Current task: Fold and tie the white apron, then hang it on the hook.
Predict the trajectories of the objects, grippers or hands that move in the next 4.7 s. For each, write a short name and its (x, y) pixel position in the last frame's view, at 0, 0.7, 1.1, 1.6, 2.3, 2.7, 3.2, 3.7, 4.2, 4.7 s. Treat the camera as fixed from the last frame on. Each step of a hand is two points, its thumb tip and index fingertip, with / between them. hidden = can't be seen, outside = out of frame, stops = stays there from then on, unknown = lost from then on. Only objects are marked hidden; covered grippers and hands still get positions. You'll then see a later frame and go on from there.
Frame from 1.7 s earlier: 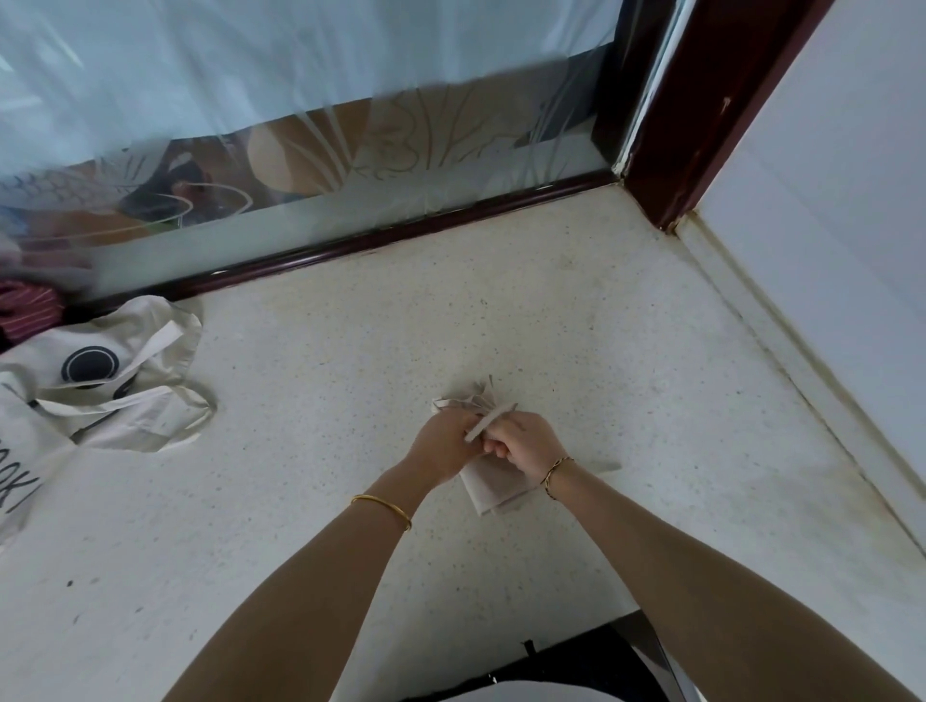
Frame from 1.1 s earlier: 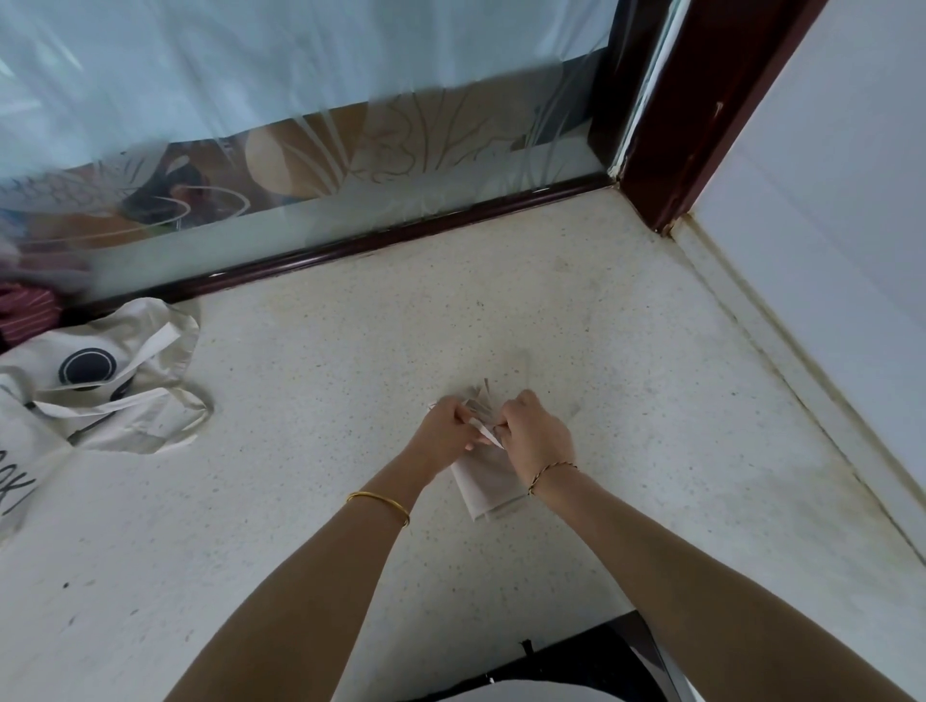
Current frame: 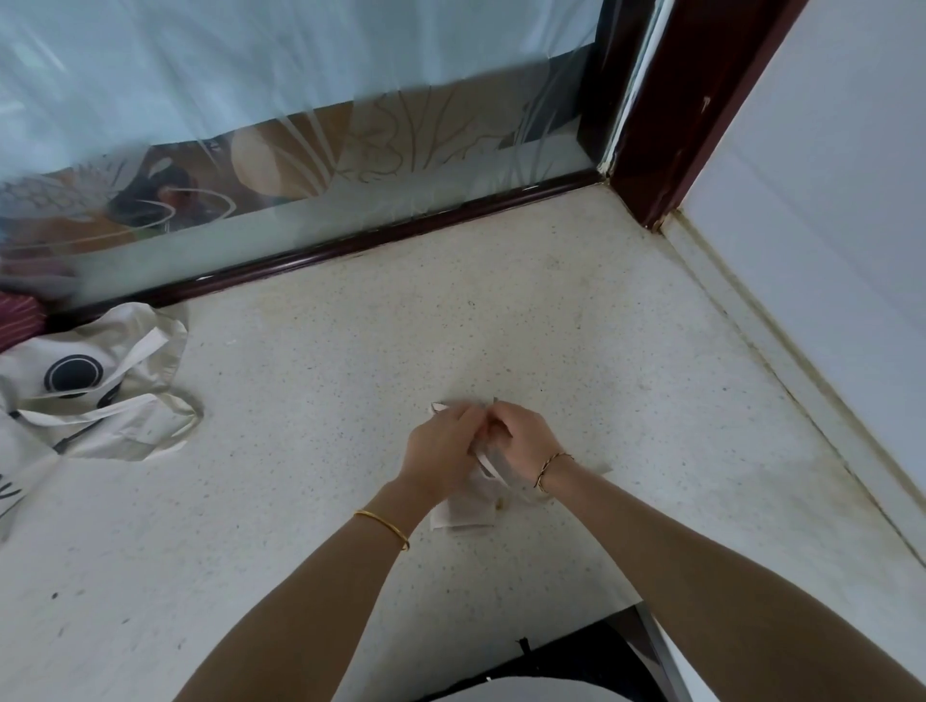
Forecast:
rolled beige-white apron bundle: (475, 485) (469, 477) (466, 473) (474, 464) (467, 474) (465, 486) (465, 486) (463, 482) (468, 494) (474, 493)
left hand: (474, 433)/(480, 426) (465, 433)/(460, 417) (464, 442)/(469, 431) (457, 436)/(466, 433) (469, 434)/(474, 443) (473, 448)/(490, 444) (476, 432)/(481, 445) (481, 451)/(481, 440) (484, 455)/(483, 446) (466, 438)/(479, 434)
right hand: (485, 427)/(481, 435) (479, 435)/(460, 429) (476, 429)/(490, 442) (491, 420)/(528, 438) (531, 432)/(542, 457) (484, 415)/(510, 446) (483, 443)/(479, 451) (493, 445)/(506, 462) (495, 448)/(481, 435) (485, 442)/(484, 445)

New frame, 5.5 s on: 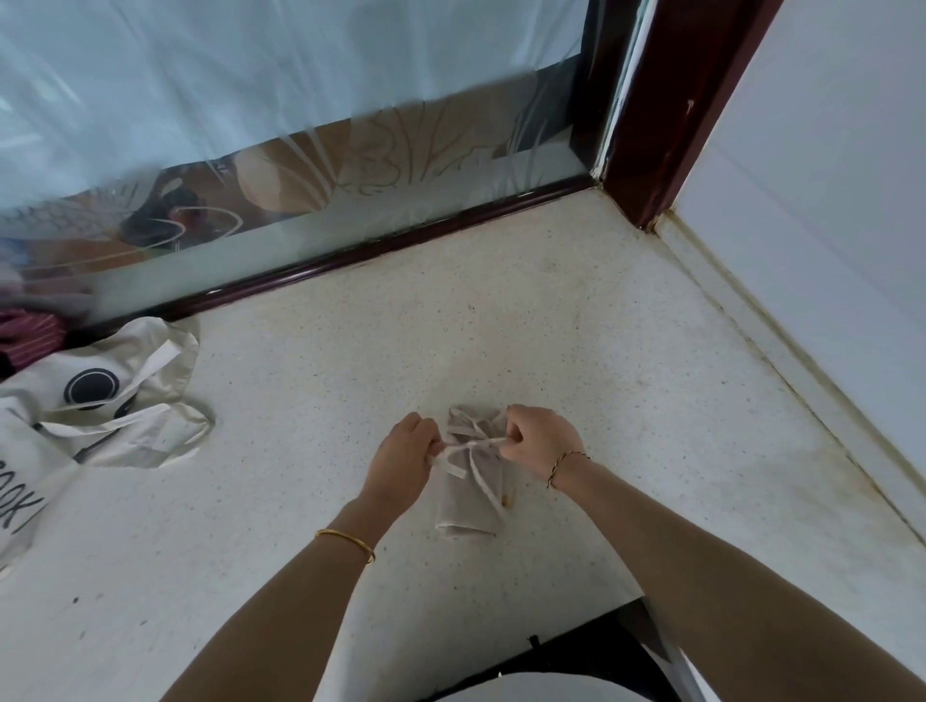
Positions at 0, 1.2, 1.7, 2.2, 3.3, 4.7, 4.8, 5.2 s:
rolled beige-white apron bundle: (473, 472) outside hidden hidden hidden hidden hidden hidden
left hand: (433, 438)/(434, 450) outside unknown
right hand: (509, 438)/(515, 441) outside unknown

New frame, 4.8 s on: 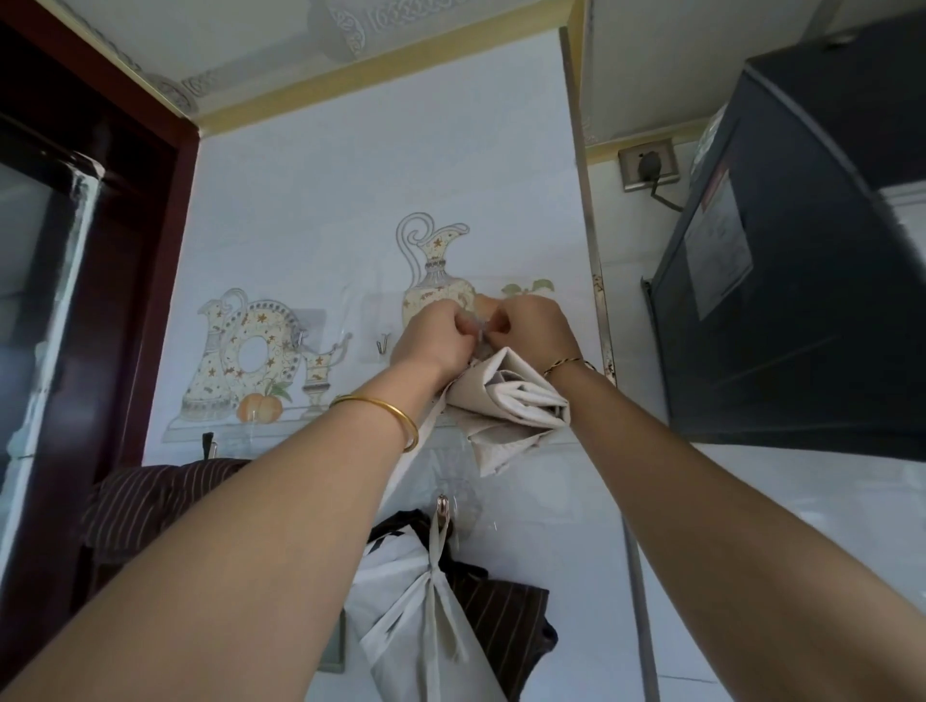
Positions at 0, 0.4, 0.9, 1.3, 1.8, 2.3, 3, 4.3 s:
rolled beige-white apron bundle: (508, 402) (526, 450) hidden hidden hidden hidden hidden hidden
left hand: (468, 334)/(481, 331) (472, 351)/(466, 339) outside unknown
right hand: (495, 328)/(492, 336) (527, 342)/(501, 334) outside unknown

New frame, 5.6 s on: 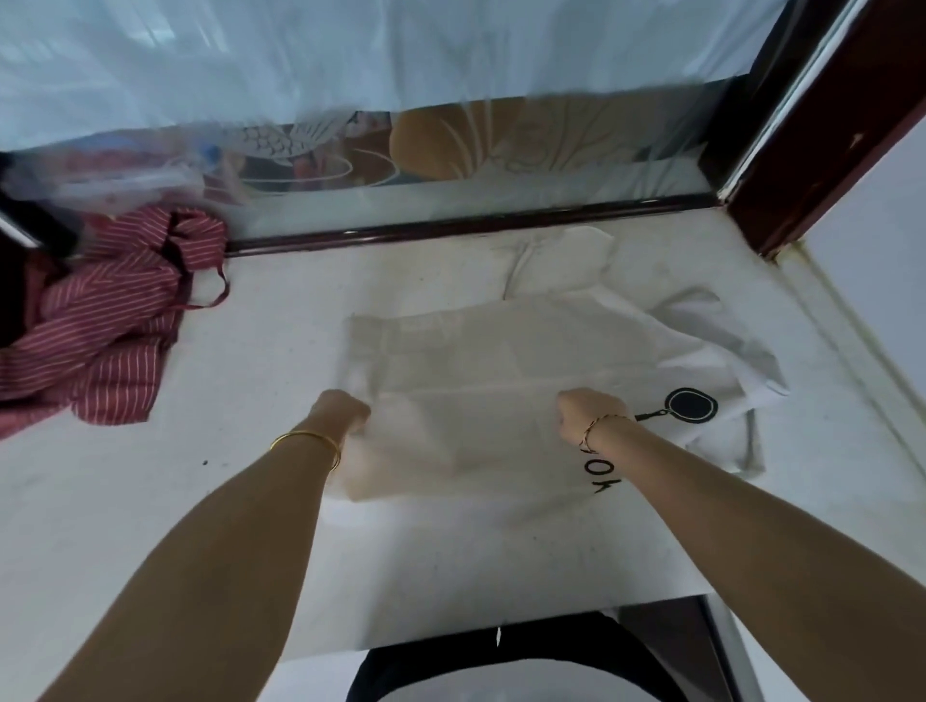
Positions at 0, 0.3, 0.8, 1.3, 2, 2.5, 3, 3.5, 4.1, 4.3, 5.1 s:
white apron with COOK and frying pan print: (528, 398) (511, 394) (517, 440) (521, 452) (529, 451) (494, 407) (490, 422) (494, 428) (488, 443) (484, 440) (470, 415)
left hand: (355, 421)/(348, 425) (378, 377)/(365, 379) (371, 381)/(368, 386) (390, 408)/(386, 411) (392, 391)/(373, 393) (359, 329)/(349, 355) (327, 427)/(329, 418) (337, 409)/(316, 398) (311, 392)/(300, 375) (320, 398)/(313, 387) (282, 357)/(296, 360)
right hand: (578, 418)/(573, 426) (535, 400)/(534, 391) (460, 355)/(445, 339) (475, 364)/(466, 371) (485, 362)/(484, 360) (455, 331)/(457, 328) (454, 365)/(469, 354) (453, 359)/(470, 359) (438, 369)/(438, 360) (444, 349)/(448, 348) (432, 324)/(454, 324)

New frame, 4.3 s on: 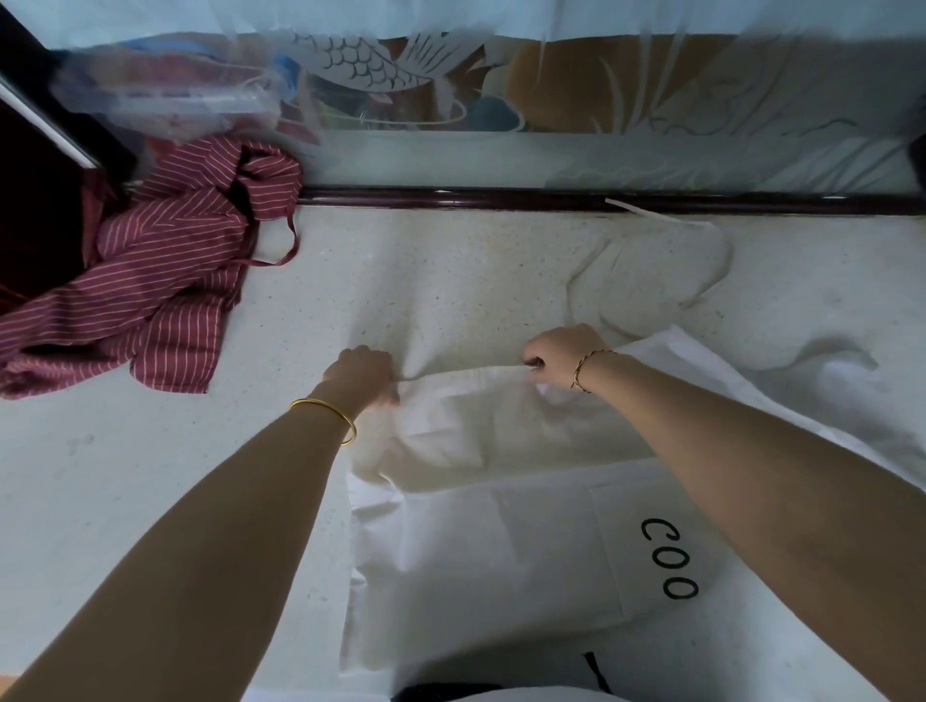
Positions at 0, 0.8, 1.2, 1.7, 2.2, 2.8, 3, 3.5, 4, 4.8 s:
white apron with COOK and frying pan print: (579, 485) (567, 452) (569, 436) (555, 399) (576, 408) (574, 408) (578, 405) (589, 400) (606, 429) (627, 444)
left hand: (392, 395)/(384, 379) (355, 342)/(369, 346) (528, 335)/(544, 322) (797, 454)/(818, 427) (798, 403)/(787, 372) (709, 407)/(718, 383) (716, 387)/(713, 376) (701, 387)/(701, 353) (822, 530)/(805, 480) (813, 522)/(812, 520)
right hand: (541, 361)/(551, 365) (533, 330)/(564, 337) (676, 372)/(681, 340) (903, 531)/(916, 488) (900, 462)/(886, 445) outside/(917, 502) outside outside/(923, 483) (897, 510)/(905, 564) outside

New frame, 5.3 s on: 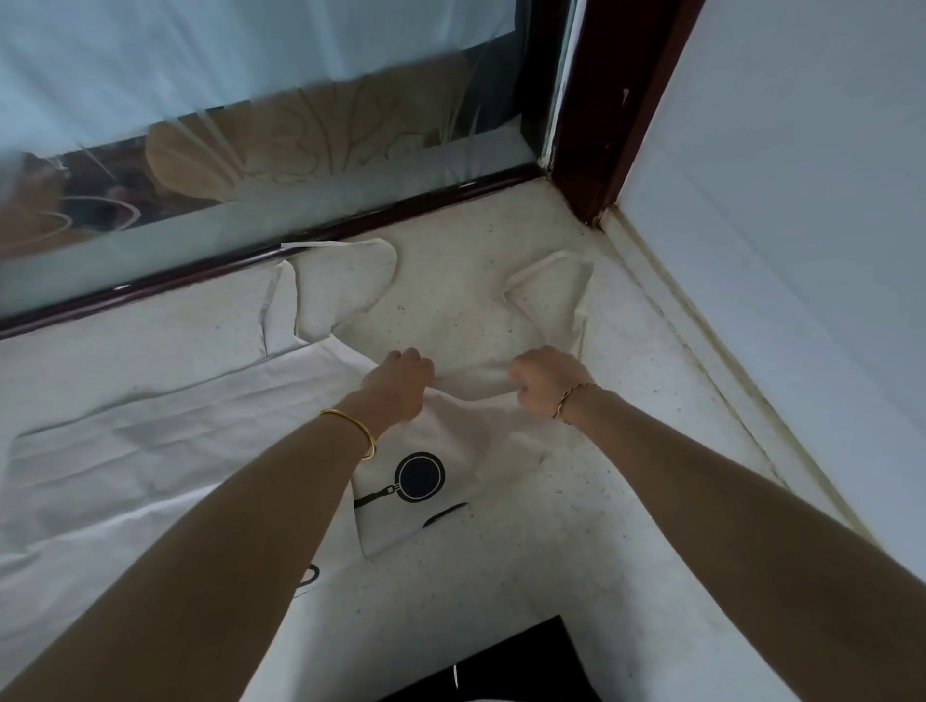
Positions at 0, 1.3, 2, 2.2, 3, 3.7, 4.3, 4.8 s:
white apron with COOK and frying pan print: (246, 456) (243, 425) (246, 423) (243, 428) (246, 432) (295, 476) (322, 478) (320, 490)
left hand: (408, 386)/(425, 371) (385, 358)/(387, 354) (387, 359)/(394, 350) (385, 361)/(397, 345) (387, 372)/(399, 359) (319, 365)/(296, 340) (331, 361)/(300, 343) (308, 375)/(298, 371)
right hand: (528, 384)/(524, 387) (502, 355)/(511, 354) (521, 359)/(528, 353) (498, 365)/(495, 365) (525, 354)/(524, 370) (430, 382)/(440, 371) (398, 352)/(412, 361) (381, 358)/(397, 358)

